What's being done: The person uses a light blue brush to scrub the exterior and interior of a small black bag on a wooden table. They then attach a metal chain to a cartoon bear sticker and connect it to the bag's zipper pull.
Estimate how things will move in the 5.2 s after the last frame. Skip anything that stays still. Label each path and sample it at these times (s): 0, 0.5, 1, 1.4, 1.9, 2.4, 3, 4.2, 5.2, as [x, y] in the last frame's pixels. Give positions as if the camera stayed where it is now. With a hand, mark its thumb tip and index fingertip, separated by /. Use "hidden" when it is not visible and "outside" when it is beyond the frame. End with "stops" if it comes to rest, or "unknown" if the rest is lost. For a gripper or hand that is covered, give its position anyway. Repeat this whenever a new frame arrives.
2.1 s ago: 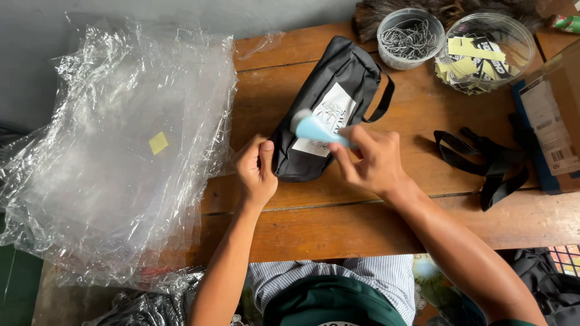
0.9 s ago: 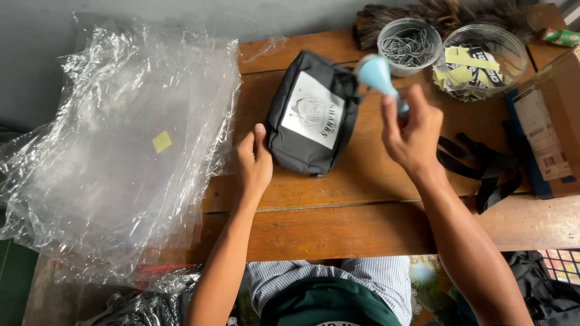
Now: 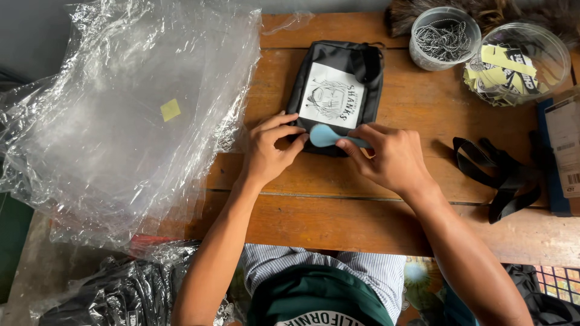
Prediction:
small black pouch with white label: [335, 96] [309, 85] [308, 85] [309, 85] [308, 85] [312, 89] [319, 82] [311, 82] [309, 106]
light blue brush: [340, 139] [334, 134] [376, 113] [347, 126] [348, 126] [365, 115] [345, 132] [388, 91] [372, 102]
left hand: [306, 137]/[304, 131] [299, 126]/[295, 130] [304, 127]/[297, 132] [306, 128]/[299, 133] [306, 128]/[300, 135] [318, 137]/[310, 123] [312, 138]/[316, 135] [300, 144]/[311, 143] [345, 146]/[361, 117]
right hand: [341, 140]/[351, 140] [341, 144]/[347, 141] [376, 122]/[389, 127] [350, 135]/[364, 140] [352, 132]/[366, 137] [372, 121]/[381, 127] [352, 135]/[361, 146] [394, 96]/[400, 104] [369, 114]/[385, 113]

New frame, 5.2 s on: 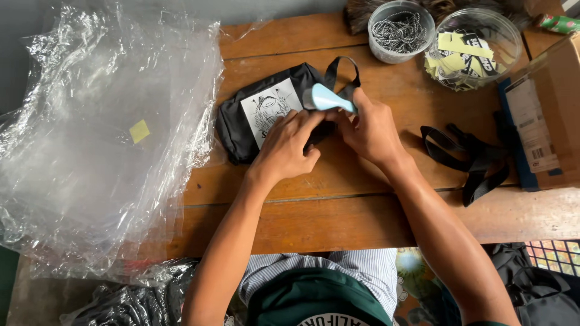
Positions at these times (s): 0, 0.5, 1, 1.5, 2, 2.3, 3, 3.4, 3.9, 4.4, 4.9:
small black pouch with white label: [275, 112] [268, 113] [263, 111] [264, 113] [267, 115] [269, 115] [268, 114] [266, 114] stops
light blue brush: [336, 101] [347, 103] [357, 100] [342, 120] [358, 96] [365, 87] [334, 114] [336, 113] [334, 107] [328, 96] [340, 89]
left hand: [315, 148]/[327, 118] [325, 136]/[309, 133] [311, 124]/[306, 137] [303, 130]/[305, 143] [323, 140]/[311, 115] [327, 136]/[324, 112] [322, 143]/[330, 140] [325, 140]/[327, 147] [323, 142]/[323, 151] stops
right hand: [335, 114]/[349, 111] [355, 101]/[368, 120] [360, 102]/[374, 115] [342, 120]/[357, 127] [364, 96]/[370, 110] [372, 87]/[375, 101] [336, 112]/[346, 117] [341, 112]/[350, 119] [336, 105]/[350, 114] [329, 97]/[343, 103] [342, 86]/[355, 97]

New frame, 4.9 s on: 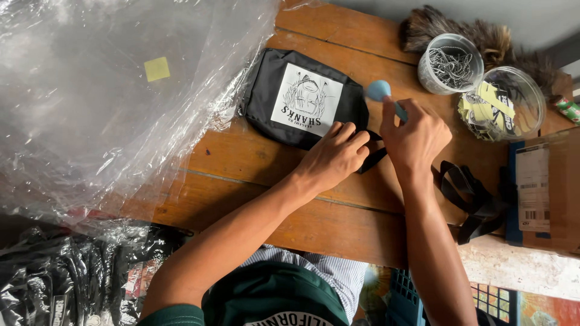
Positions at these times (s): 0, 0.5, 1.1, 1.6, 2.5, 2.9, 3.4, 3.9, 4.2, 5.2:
small black pouch with white label: [304, 101] [346, 91] [363, 69] [374, 83] [358, 82] [353, 80] [382, 66] [371, 68] [376, 67] [366, 76]
light blue brush: [388, 100] [442, 86] [417, 125] [438, 115] [409, 143] [381, 125] [420, 126] [416, 116] [389, 131] [440, 110]
left hand: [357, 142]/[353, 154] [362, 145]/[363, 159] [370, 126]/[367, 109] [362, 117]/[355, 119] [377, 137]/[377, 103] [356, 115]/[362, 94] [375, 130]/[369, 119] [361, 126]/[355, 126] [358, 127]/[352, 129] [341, 114]/[345, 107]
right hand: [392, 98]/[399, 113] [416, 108]/[416, 122] [373, 132]/[399, 137] [379, 124]/[410, 137] [382, 127]/[401, 143] [357, 144]/[388, 141] [395, 128]/[409, 137] [415, 125]/[425, 127] [387, 141]/[398, 140] [443, 120]/[440, 130]

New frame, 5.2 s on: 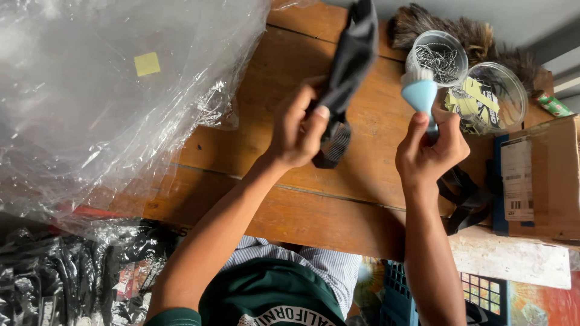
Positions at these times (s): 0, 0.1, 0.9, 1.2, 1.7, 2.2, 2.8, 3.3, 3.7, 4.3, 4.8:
small black pouch with white label: [349, 68] [342, 77] [362, 114] [354, 116] [358, 108] [356, 100] [343, 91] [368, 99] [368, 99] [368, 99] [349, 113]
light blue brush: [422, 102] [415, 99] [353, 114] [382, 102] [362, 124] [348, 128] [379, 118] [413, 108] [407, 113] [419, 116] [419, 116]
left hand: [326, 106]/[331, 100] [303, 94]/[312, 88] [311, 103]/[316, 111] [313, 106]/[315, 113] [308, 99]/[308, 105] [303, 94]/[303, 102] [294, 86]/[288, 84] [332, 106]/[331, 79] [338, 127]/[339, 109] [369, 152]/[380, 136] [366, 155]/[362, 150]
right hand: [426, 111]/[424, 122] [423, 108]/[418, 122] [362, 120]/[363, 109] [386, 108]/[389, 98] [373, 129]/[372, 121] [354, 134]/[353, 125] [382, 126]/[384, 116] [424, 115]/[425, 121] [413, 119]/[418, 119] [488, 176]/[490, 171] [499, 230]/[499, 213]

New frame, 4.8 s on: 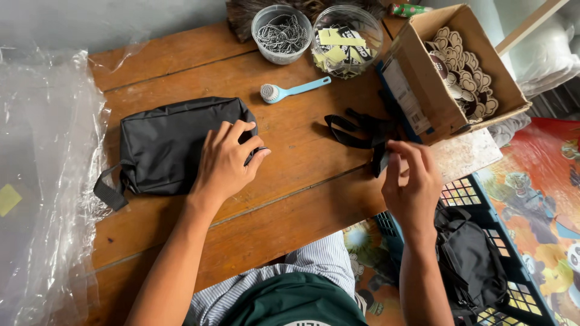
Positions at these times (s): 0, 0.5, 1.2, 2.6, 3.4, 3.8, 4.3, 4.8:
small black pouch with white label: [184, 145] [172, 150] [158, 156] [176, 145] [181, 144] [188, 142] stops
black shoulder strap with clips: [365, 136] [351, 128] [327, 144] [323, 146] [349, 147] [387, 139] [366, 141] [366, 141]
left hand: [264, 152]/[258, 150] [255, 154]/[258, 148] [245, 139]/[244, 136] [250, 139]/[253, 131] [251, 139]/[253, 134] [244, 187]/[227, 133] [327, 168]/[323, 125] [462, 52]/[468, 41]
right hand: [399, 156]/[390, 143] [354, 127]/[356, 114] [284, 130]/[283, 118] [260, 138]/[265, 117] [279, 127]/[279, 110] [322, 121]/[323, 111] [358, 105]/[360, 92] [452, 73]/[455, 54]

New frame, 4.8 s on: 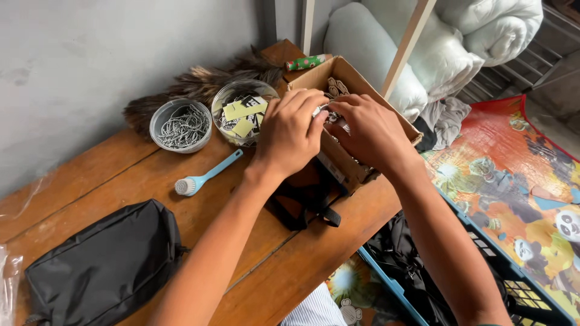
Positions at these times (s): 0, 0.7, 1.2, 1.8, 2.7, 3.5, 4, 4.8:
cartoon bear tag: [330, 113] [338, 96] [227, 160] [125, 149] [134, 160] [165, 217] [152, 220] [142, 222]
thin metal chain: hidden hidden hidden hidden [156, 144] [139, 222] [156, 224] [141, 214]
left hand: [325, 112]/[328, 100] [335, 94]/[328, 81] [230, 153]/[232, 158] [103, 148]/[112, 137] [114, 165]/[116, 143] [149, 222]/[146, 212] [136, 222]/[137, 208] [134, 230]/[135, 210]
right hand: [331, 128]/[330, 108] [362, 82]/[352, 82] [249, 136]/[242, 139] [164, 128]/[163, 117] [151, 139]/[153, 141] [139, 216]/[139, 222] [146, 225]/[140, 223] [144, 221]/[144, 220]

